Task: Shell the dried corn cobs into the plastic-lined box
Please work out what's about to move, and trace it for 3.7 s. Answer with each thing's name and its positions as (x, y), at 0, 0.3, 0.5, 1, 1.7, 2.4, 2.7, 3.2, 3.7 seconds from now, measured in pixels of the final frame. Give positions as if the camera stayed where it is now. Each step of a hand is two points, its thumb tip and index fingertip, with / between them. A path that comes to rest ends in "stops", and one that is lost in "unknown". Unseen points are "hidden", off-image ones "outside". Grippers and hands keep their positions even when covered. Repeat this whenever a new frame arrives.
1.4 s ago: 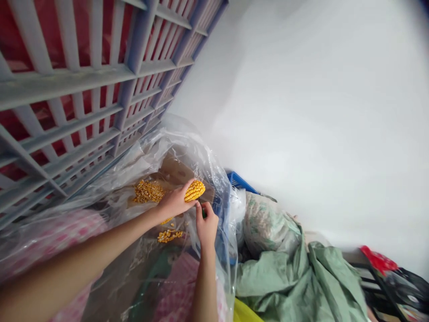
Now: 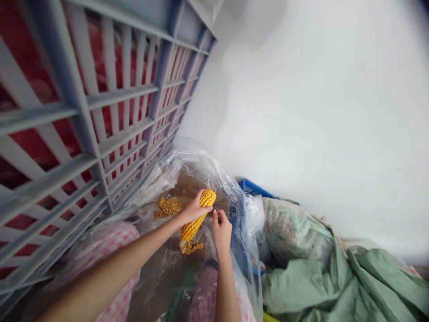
right hand: (215, 213)/(213, 219) (213, 211)/(210, 218) (213, 212)/(210, 218) (213, 210)/(210, 216) (212, 210)/(209, 215) (215, 208)/(211, 213) (214, 208)/(210, 212) (214, 207)/(211, 210) (219, 210)/(216, 216)

